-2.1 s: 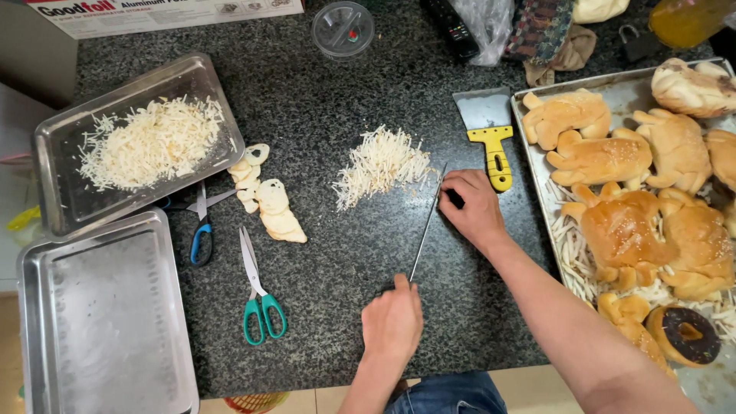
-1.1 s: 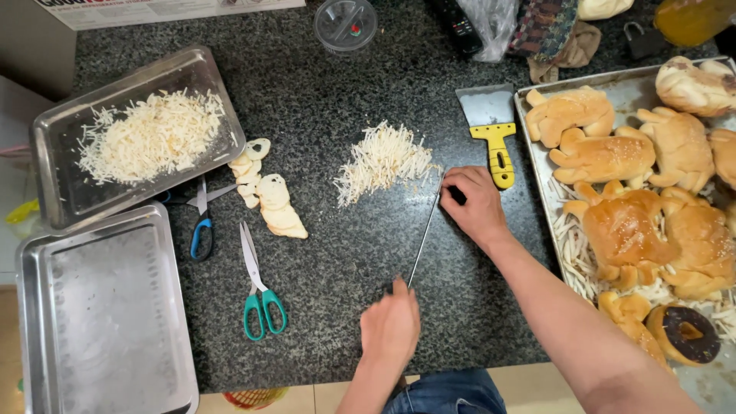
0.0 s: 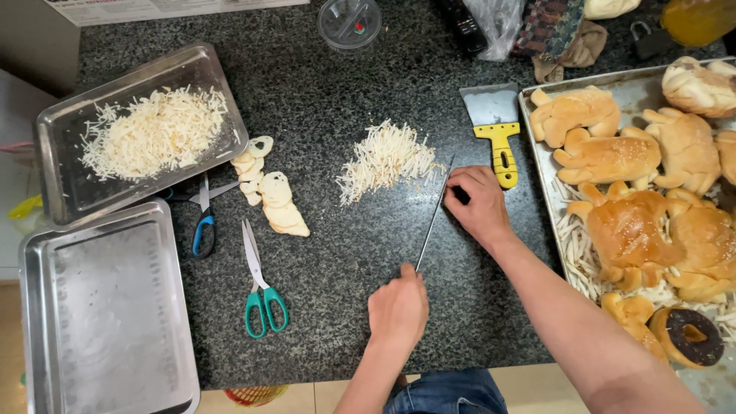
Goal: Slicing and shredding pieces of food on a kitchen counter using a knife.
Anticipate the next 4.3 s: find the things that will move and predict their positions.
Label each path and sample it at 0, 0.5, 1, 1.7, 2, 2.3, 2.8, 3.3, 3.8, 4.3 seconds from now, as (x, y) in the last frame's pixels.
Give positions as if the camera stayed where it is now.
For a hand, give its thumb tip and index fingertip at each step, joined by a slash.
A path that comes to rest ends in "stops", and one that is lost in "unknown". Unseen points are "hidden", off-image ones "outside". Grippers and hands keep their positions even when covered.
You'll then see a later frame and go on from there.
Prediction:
long serrated knife: (430, 230) (427, 239) (415, 246) (422, 242) (425, 245) (424, 240) (411, 258) (423, 243) (419, 262) (401, 258)
left hand: (417, 278)/(407, 284) (414, 295)/(402, 294) (402, 294)/(392, 301) (408, 293)/(397, 294) (412, 297)/(401, 301) (413, 290)/(401, 295) (400, 307)/(390, 310) (413, 294)/(401, 299) (409, 313)/(399, 316) (393, 308)/(380, 305)
right hand: (448, 193)/(450, 187) (449, 192)/(450, 187) (448, 189)/(451, 182) (450, 188)/(451, 182) (448, 188)/(450, 182) (447, 188)/(449, 181) (447, 187)/(449, 183) (447, 187)/(449, 182) (446, 186)/(448, 182) (460, 178)/(456, 171)

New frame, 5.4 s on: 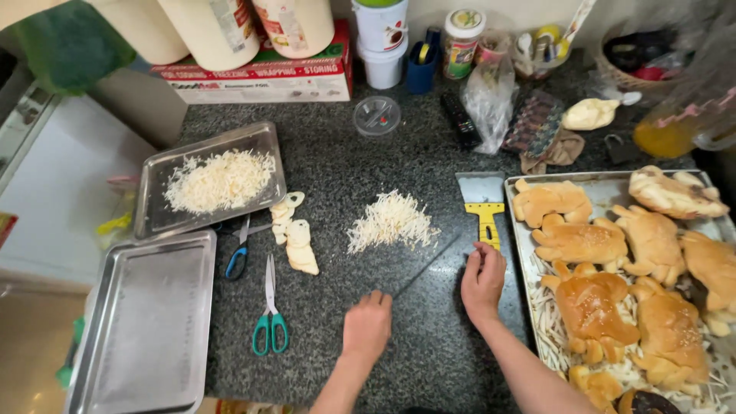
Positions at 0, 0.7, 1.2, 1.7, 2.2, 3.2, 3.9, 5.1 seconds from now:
long serrated knife: (414, 278) (371, 260) (292, 222) (277, 227) (322, 244) (397, 290) (401, 288) (408, 289)
small pile of shredded bread strips: (390, 222) (370, 210) (386, 209) stops
stack of round bread slices with holes: (298, 232) (298, 232) (298, 232) (307, 223) (394, 235) (434, 244) (431, 239) (431, 237)
left hand: (380, 310)/(382, 307) (351, 286)/(349, 287) (275, 268)/(278, 267) (262, 270)/(265, 270) (302, 284)/(301, 282) (381, 335)/(374, 327) (389, 327)/(378, 328) (393, 331)/(383, 330)
right hand: (475, 256)/(476, 247) (460, 269)/(469, 256) (348, 230)/(355, 220) (329, 233)/(338, 217) (419, 238)/(418, 232) (430, 256)/(435, 242) (429, 250)/(433, 239) (431, 248)/(433, 237)

